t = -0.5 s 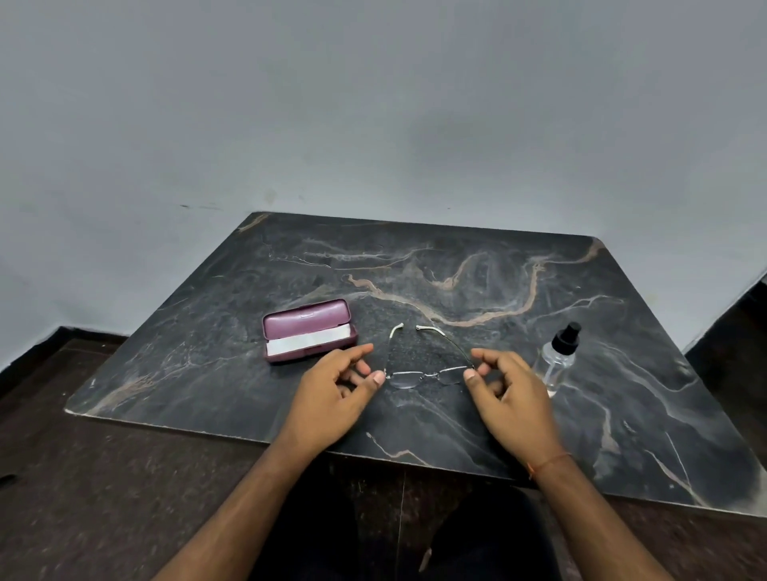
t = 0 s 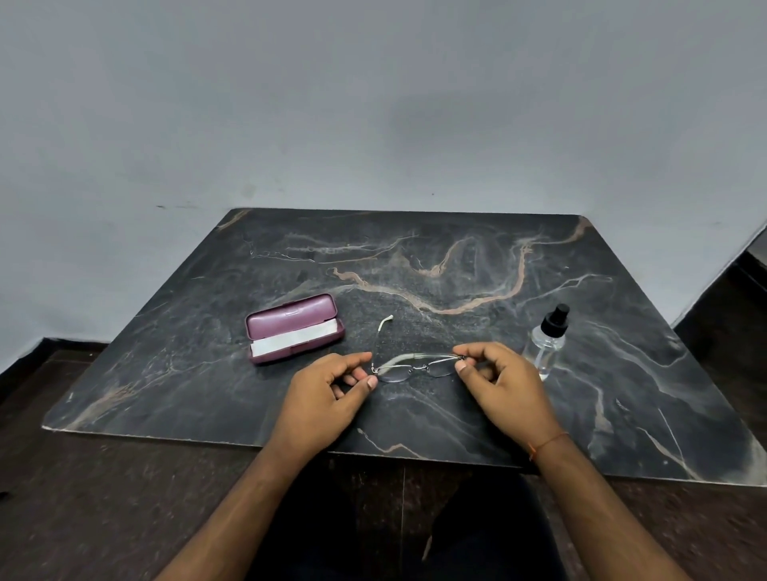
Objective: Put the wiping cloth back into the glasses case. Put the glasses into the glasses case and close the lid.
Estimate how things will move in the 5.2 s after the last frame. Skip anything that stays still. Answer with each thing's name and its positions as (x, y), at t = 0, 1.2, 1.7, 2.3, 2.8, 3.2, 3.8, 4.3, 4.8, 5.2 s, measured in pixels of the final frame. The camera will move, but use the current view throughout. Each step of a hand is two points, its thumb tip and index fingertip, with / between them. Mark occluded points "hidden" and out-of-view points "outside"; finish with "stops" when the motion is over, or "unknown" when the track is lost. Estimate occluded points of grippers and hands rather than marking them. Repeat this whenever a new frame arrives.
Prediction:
metal-framed glasses: (418, 368) (411, 376) (414, 377) (419, 379) (421, 365) (407, 361) (393, 365) stops
purple glasses case: (295, 329) (295, 329) (295, 329) (296, 329) (364, 335) (395, 348) (396, 351) (395, 352) (394, 351) (395, 360)
left hand: (371, 380)/(373, 355) (364, 374)/(376, 364) (368, 370)/(380, 361) (237, 320)/(225, 317) (316, 318)/(324, 308) (352, 322)/(355, 312) (352, 322)/(356, 311) (353, 323)/(358, 311) (354, 326)/(358, 315) (356, 345)/(363, 328)
right hand: (460, 365)/(454, 352) (455, 371)/(453, 365) (457, 377)/(447, 366) (461, 370)/(452, 362) (471, 364)/(461, 354) (456, 354)/(448, 346) (432, 356)/(428, 355) (441, 343)/(433, 329) (422, 341)/(426, 296) (434, 355)/(426, 337)

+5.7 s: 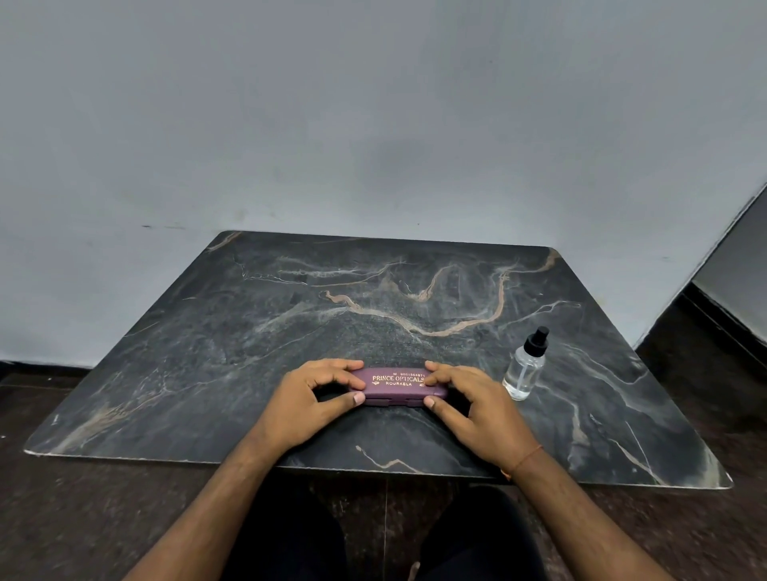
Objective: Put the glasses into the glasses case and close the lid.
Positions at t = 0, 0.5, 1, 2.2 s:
left hand: (360, 398)/(362, 386) (361, 404)/(360, 380) (361, 400)/(363, 368) (389, 420)/(350, 342)
right hand: (428, 399)/(425, 379) (429, 409)/(434, 361) (427, 403)/(430, 361) (406, 408)/(433, 338)

